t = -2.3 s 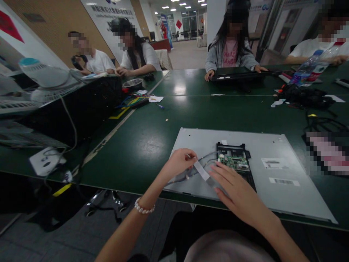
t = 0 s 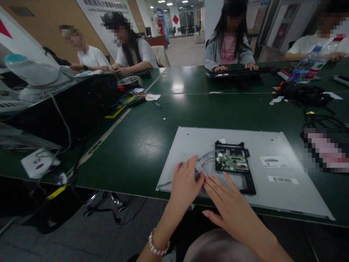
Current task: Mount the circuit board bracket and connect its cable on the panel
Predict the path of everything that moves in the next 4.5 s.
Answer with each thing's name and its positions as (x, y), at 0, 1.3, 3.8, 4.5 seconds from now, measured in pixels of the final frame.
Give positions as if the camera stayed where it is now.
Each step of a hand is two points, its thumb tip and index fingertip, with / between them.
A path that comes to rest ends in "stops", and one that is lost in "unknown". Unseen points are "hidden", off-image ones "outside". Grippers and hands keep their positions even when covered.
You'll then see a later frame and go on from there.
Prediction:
gray metal display panel: (242, 168) (242, 168) (202, 160) (189, 159)
long white tape strip: (198, 167) (212, 156) stops
left hand: (200, 172)/(200, 159) (182, 161)/(173, 147) (166, 156)/(156, 151) (155, 152)/(142, 149)
right hand: (204, 209)/(200, 185) (315, 170)/(312, 160) (279, 171)/(270, 157) (260, 177)/(253, 161)

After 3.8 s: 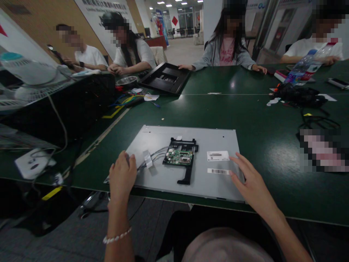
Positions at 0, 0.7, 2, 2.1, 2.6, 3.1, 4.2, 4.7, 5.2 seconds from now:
gray metal display panel: (183, 161) (175, 159) (170, 157) (128, 160) stops
black circuit board bracket with cable: (181, 155) (181, 155) (181, 155) (181, 155) (114, 149) (79, 135) (113, 157) stops
long white tape strip: (148, 159) (148, 159) (148, 159) (148, 159) (148, 159) (114, 161) (47, 165) (46, 146) hidden
left hand: (134, 157)/(127, 152) (126, 153)/(115, 150) unknown
right hand: (233, 173)/(230, 159) (217, 178)/(215, 163) (204, 194)/(201, 166) (206, 194)/(203, 166) (150, 194)/(156, 167) (149, 193)/(156, 167) (147, 193)/(153, 170) (146, 195)/(151, 171) (147, 192)/(152, 169)

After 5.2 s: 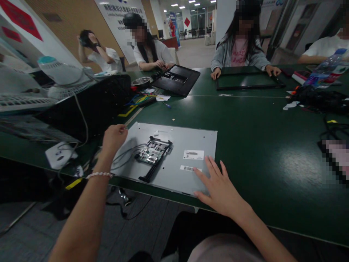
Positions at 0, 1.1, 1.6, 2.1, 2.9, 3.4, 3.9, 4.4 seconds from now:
gray metal display panel: (165, 158) (165, 158) (165, 158) (165, 158) (164, 163) (167, 163) (169, 163) (171, 166)
long white tape strip: hidden hidden (113, 141) hidden hidden hidden hidden (106, 147)

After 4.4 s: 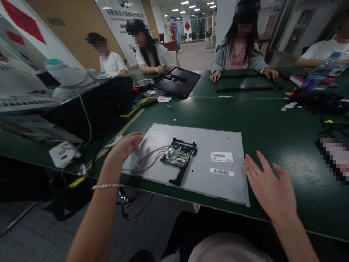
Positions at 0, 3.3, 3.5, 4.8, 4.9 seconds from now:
gray metal display panel: (189, 160) (275, 175) (275, 170) stops
black circuit board bracket with cable: (179, 154) (179, 154) (179, 154) (280, 165) (281, 164)
left hand: (141, 138)/(142, 134) (206, 151)/(201, 142) (207, 151)/(201, 142) (258, 176)/(257, 157) (259, 175)/(258, 156)

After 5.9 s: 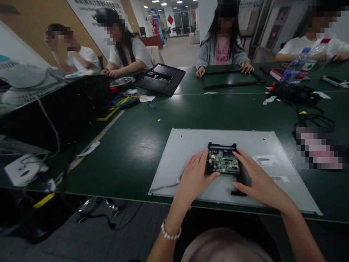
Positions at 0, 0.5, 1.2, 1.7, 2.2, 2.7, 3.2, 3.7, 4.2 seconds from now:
black circuit board bracket with cable: (224, 162) (223, 161) (220, 159) (217, 163) (220, 163) (222, 164) (224, 166) (233, 163) hidden
small white tape piece: (97, 144) (97, 144) (97, 144) (97, 144) (124, 141) (152, 137) (180, 134) hidden hidden
left hand: (217, 173)/(211, 151) (217, 173)/(211, 152) (177, 160)/(179, 152) (112, 148)/(104, 143) (90, 150)/(89, 156) unknown
right hand: (235, 182)/(235, 154) (233, 178)/(231, 156) (233, 170)/(229, 156) (231, 176)/(227, 161) (234, 176)/(230, 161) (237, 177)/(232, 162) (239, 179)/(234, 163) (248, 175)/(241, 160) unknown

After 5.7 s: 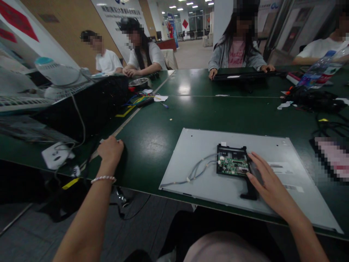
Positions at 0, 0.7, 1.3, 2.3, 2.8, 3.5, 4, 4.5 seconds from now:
long white tape strip: (102, 141) (168, 145) (207, 164) (202, 165) (200, 166) (205, 168) (204, 170) (208, 175)
left hand: (122, 139)/(115, 143) (163, 150)/(164, 149) (210, 178)/(212, 170) (193, 176)/(197, 169) (193, 179)/(203, 167) (202, 175)/(205, 165) (201, 175)/(202, 163) (204, 178)/(206, 167)
right hand: (249, 175)/(249, 156) (250, 177)/(250, 158) (256, 178)/(255, 159) (209, 178)/(201, 174) (207, 182)/(200, 179) (206, 205)/(203, 182) (207, 212)/(204, 186) (211, 219)/(207, 192)

